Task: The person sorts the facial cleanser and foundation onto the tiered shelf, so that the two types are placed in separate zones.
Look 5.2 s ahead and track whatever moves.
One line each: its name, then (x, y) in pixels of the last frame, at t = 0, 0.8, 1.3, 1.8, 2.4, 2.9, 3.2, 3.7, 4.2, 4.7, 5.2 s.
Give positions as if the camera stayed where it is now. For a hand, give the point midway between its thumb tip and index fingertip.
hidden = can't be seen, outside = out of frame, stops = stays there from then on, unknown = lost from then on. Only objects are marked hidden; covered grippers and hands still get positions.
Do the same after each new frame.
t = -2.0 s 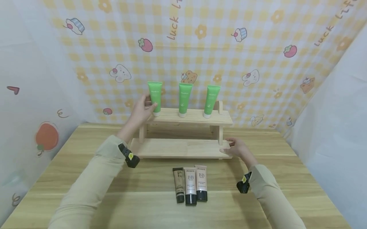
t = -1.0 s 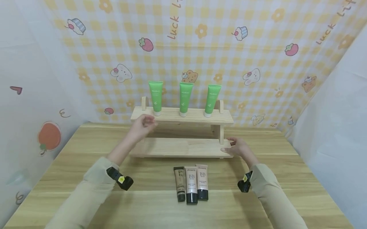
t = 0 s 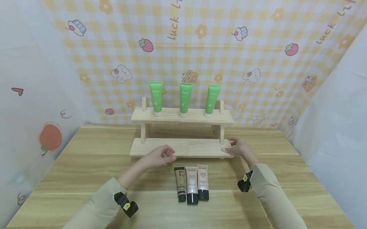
slim brown foundation tube: (181, 184) (181, 184) (182, 184) (181, 184) (180, 183) (181, 182) (182, 179) (185, 169) (192, 161) (200, 154) (208, 145)
left hand: (172, 157) (177, 178) (181, 183) (182, 183) (180, 184) (179, 181) (179, 176) (183, 166) (190, 158) (198, 151) (207, 143)

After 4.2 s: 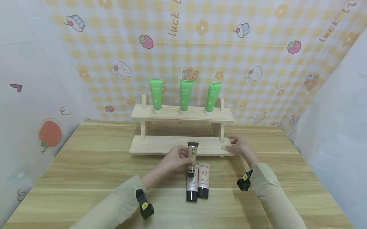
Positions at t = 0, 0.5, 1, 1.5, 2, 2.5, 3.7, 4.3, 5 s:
slim brown foundation tube: (192, 159) (200, 152) (208, 144) (212, 137) stops
left hand: (190, 156) (198, 149) (207, 141) (210, 135) (212, 134) (206, 137) (186, 174) (192, 187) (191, 186)

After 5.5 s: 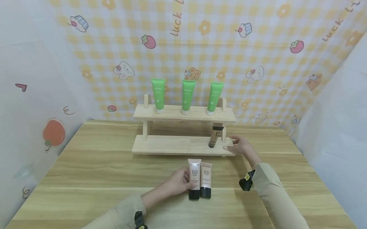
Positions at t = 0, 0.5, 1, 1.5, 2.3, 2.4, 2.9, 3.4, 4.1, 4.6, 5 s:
pink BB cream tube with black cap: (194, 179) (194, 173) (191, 167) (189, 159) (186, 148) (186, 146) (185, 139) (185, 133) stops
left hand: (192, 184) (191, 178) (189, 170) (186, 162) (184, 151) (184, 149) (182, 142) (182, 135) (182, 135) (181, 135) (175, 135)

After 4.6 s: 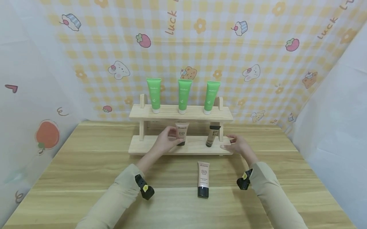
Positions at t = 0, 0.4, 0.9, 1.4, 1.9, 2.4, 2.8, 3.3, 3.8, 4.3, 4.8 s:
left hand: (178, 135) (172, 135) (173, 144) (185, 155) (196, 163) (202, 172) (202, 177) (205, 181) (203, 183) (203, 181) (201, 177)

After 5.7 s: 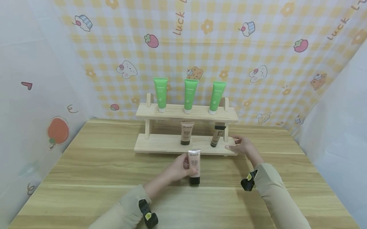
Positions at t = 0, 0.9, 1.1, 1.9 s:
pink BB cream tube with black cap: (194, 167) (178, 155) (175, 153) (162, 135)
left hand: (193, 167) (178, 154) (174, 151) (159, 136)

